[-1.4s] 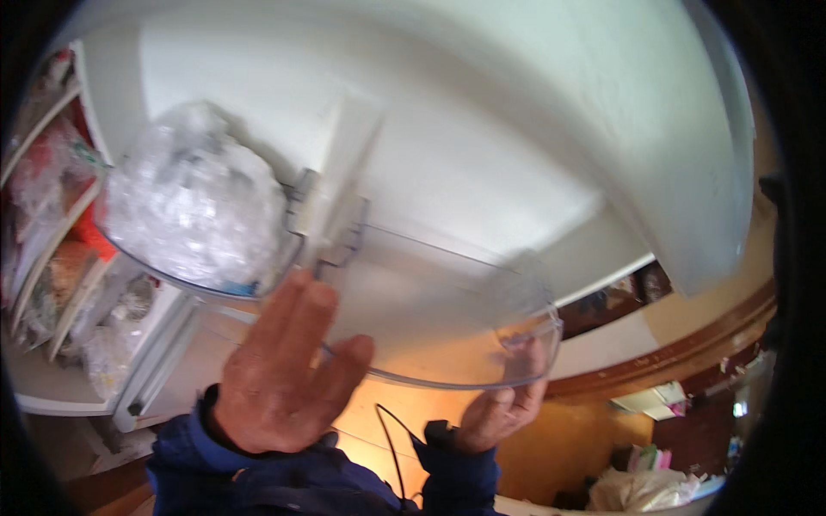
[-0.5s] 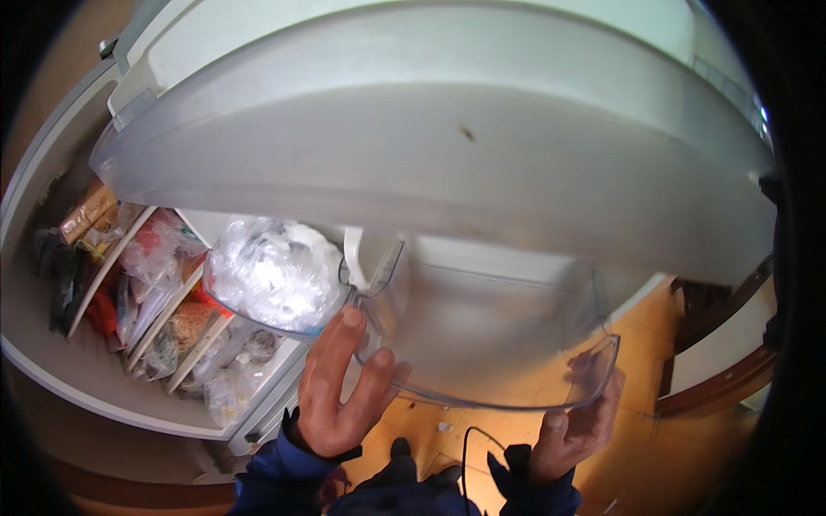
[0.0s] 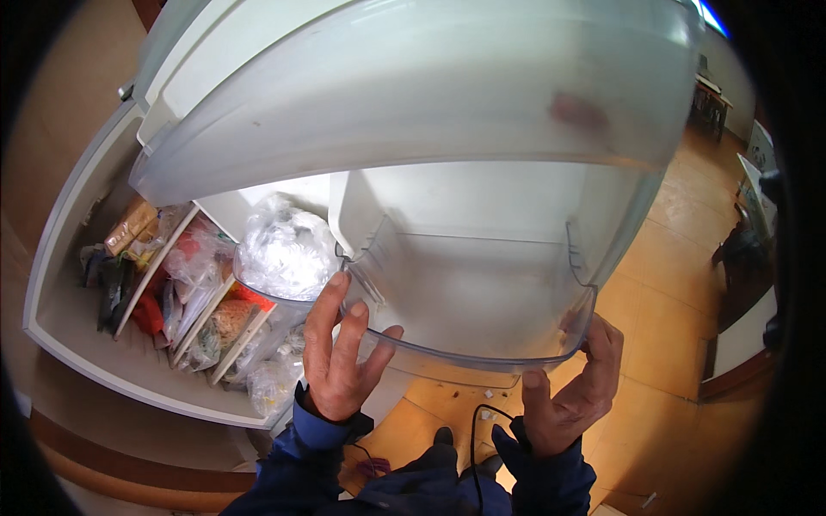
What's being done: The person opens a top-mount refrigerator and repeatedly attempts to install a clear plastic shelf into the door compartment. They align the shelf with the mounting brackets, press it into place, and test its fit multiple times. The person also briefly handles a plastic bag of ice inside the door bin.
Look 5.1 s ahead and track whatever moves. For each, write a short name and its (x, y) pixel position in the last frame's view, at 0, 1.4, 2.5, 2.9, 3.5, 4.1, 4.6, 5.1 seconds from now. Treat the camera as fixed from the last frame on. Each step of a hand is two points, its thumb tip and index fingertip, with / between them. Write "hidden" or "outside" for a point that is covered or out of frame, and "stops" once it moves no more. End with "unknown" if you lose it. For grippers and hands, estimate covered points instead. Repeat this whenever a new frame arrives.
small clear plastic door bin: (471, 303) (468, 304) (467, 286) (471, 285) (481, 279) (487, 273) (501, 274) (508, 268)
left hand: (386, 331)/(364, 298) (383, 332)/(368, 300) (383, 326)/(372, 293) (396, 326)/(383, 289) (408, 325)/(392, 291) (415, 322)/(404, 293) (416, 317)/(420, 298) (440, 333)/(428, 302)
right hand: (517, 365)/(581, 313) (510, 364)/(575, 309) (516, 346)/(573, 294) (535, 340)/(583, 291) (549, 334)/(592, 279) (566, 339)/(610, 273) (585, 334)/(624, 264) (599, 337)/(623, 260)

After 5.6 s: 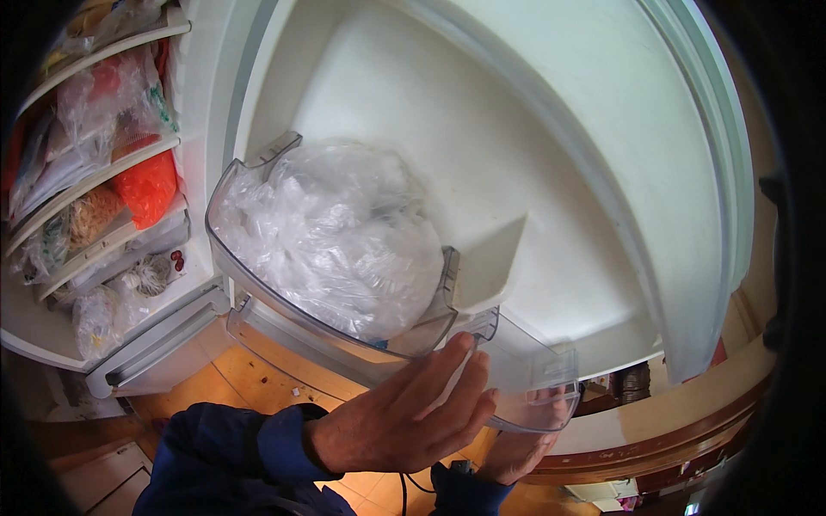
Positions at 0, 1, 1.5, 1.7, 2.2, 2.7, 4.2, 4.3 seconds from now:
small clear plastic door bin: (519, 374) (514, 369) (504, 374) (491, 371) (493, 370) (480, 364) (490, 372) (492, 373)
left hand: (461, 411)/(483, 391) (436, 387)/(490, 379) (412, 383)/(440, 375) (395, 377)/(434, 370) (373, 371)/(455, 370) (369, 364)/(440, 363) (398, 383)/(485, 396) (405, 387)/(491, 404)
right hand: (548, 439)/(560, 392) (557, 428)/(563, 386) (546, 430)/(554, 388) (531, 423)/(546, 389) (525, 417)/(542, 386) (493, 407)/(531, 381) (512, 422)/(531, 384) (514, 423)/(532, 384)

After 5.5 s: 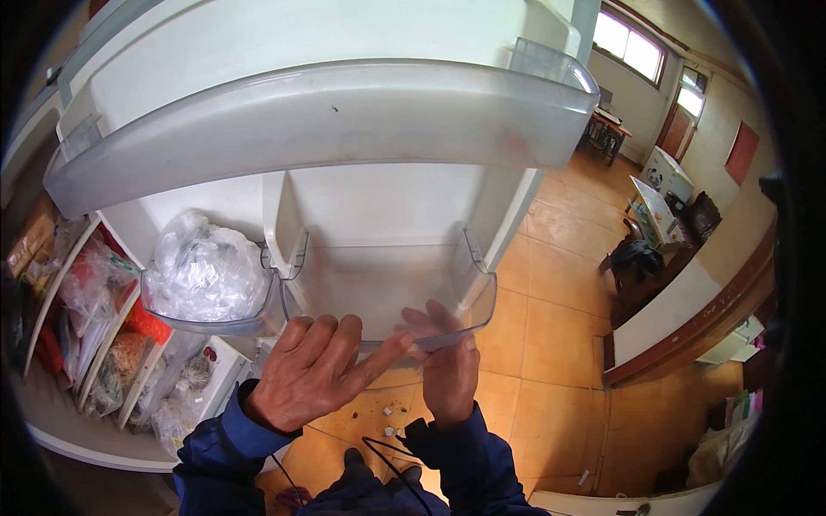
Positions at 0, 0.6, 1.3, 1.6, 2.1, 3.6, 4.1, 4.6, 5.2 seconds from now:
small clear plastic door bin: (385, 297) (381, 294) (385, 310) (382, 307) (382, 312) (380, 341) (384, 331) (390, 327) (386, 318)
white refrigerator door: (336, 161) (331, 162) (332, 166) (322, 151) (329, 159) (329, 163) (324, 151) (333, 181) (339, 167)
left hand: (337, 351)/(404, 332) (329, 343)/(404, 324) (350, 353)/(407, 322) (376, 351)/(424, 320) (361, 371)/(413, 315) (359, 378)/(409, 333) (370, 383)/(421, 334) (392, 388)/(423, 336) (393, 380)/(439, 338)
right hand: (468, 340)/(430, 305) (490, 246)/(478, 231) (483, 299)/(511, 224) (446, 292)/(506, 222) (449, 309)/(507, 228) (470, 300)/(517, 242) (474, 295)/(510, 245) (482, 291)/(510, 251) (504, 291)/(520, 247)

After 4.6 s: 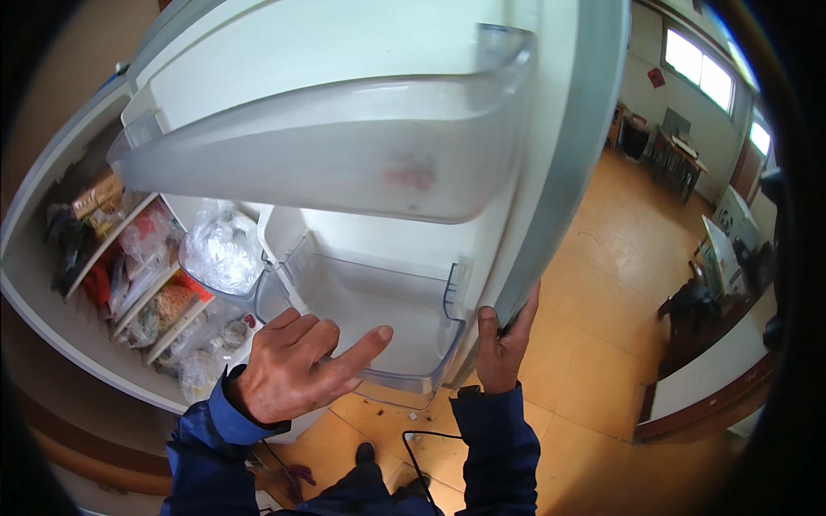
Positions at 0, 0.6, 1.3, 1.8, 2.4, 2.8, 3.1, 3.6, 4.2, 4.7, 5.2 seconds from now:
small clear plastic door bin: (364, 316) (364, 308) (367, 307) (374, 312) (376, 313) (377, 315) (388, 309) (409, 315) (394, 312) (400, 318) (407, 320)
white refrigerator door: (361, 181) (369, 168) (365, 160) (370, 165) (365, 151) (343, 138) stops
left hand: (360, 375)/(383, 330) (362, 367)/(402, 336) (371, 367)/(400, 340) (383, 372)/(401, 342) (401, 384)/(435, 356) (401, 379)/(433, 348) (403, 373)/(434, 346) (284, 360)/(268, 327) (306, 339)/(338, 315) (308, 338)/(345, 322) (314, 340)/(351, 329)
right hand: (486, 306)/(529, 271) (502, 310)/(540, 268) (477, 302)/(549, 233) (490, 301)/(528, 251) (492, 294)/(547, 246) (449, 390)/(453, 346) (460, 351)/(468, 339) (471, 353)/(467, 349) (471, 356)/(480, 355) (480, 358)/(480, 353) (482, 357)/(485, 352)

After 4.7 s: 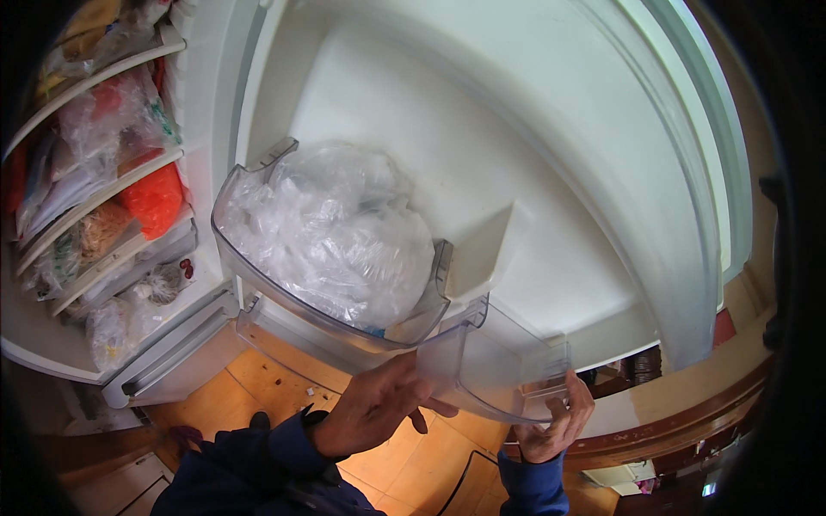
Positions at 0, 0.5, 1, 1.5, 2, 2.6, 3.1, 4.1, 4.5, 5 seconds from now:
left hand: (424, 382)/(444, 359) (427, 383)/(446, 366) (428, 386)/(446, 372) (427, 396)/(446, 380) (441, 394)/(460, 369) (430, 387)/(451, 368) (420, 380)/(441, 352) (420, 356)/(474, 354) (394, 348)/(475, 349) (391, 344)/(479, 347)

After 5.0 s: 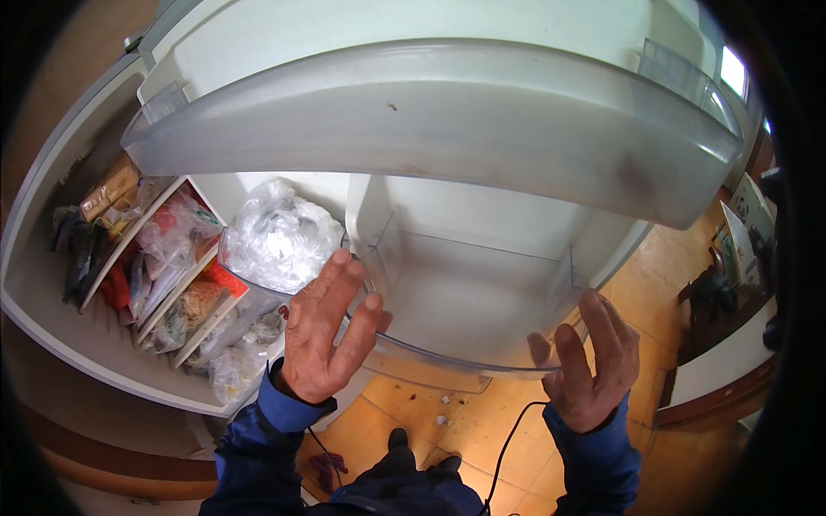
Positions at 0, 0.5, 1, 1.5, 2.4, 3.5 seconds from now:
small clear plastic door bin: (465, 306) (464, 306) (468, 301) (472, 286) (473, 280) (476, 269)
left hand: (373, 315)/(381, 291) (373, 315)/(384, 287) (366, 309)/(377, 279) (367, 293)/(372, 256) (376, 293)/(382, 260) (381, 295)/(393, 254)
right hand: (551, 335)/(555, 327) (552, 334)/(552, 323) (555, 333)/(553, 319) (554, 328)/(556, 309) (565, 319)/(563, 300) (563, 311)/(564, 289)

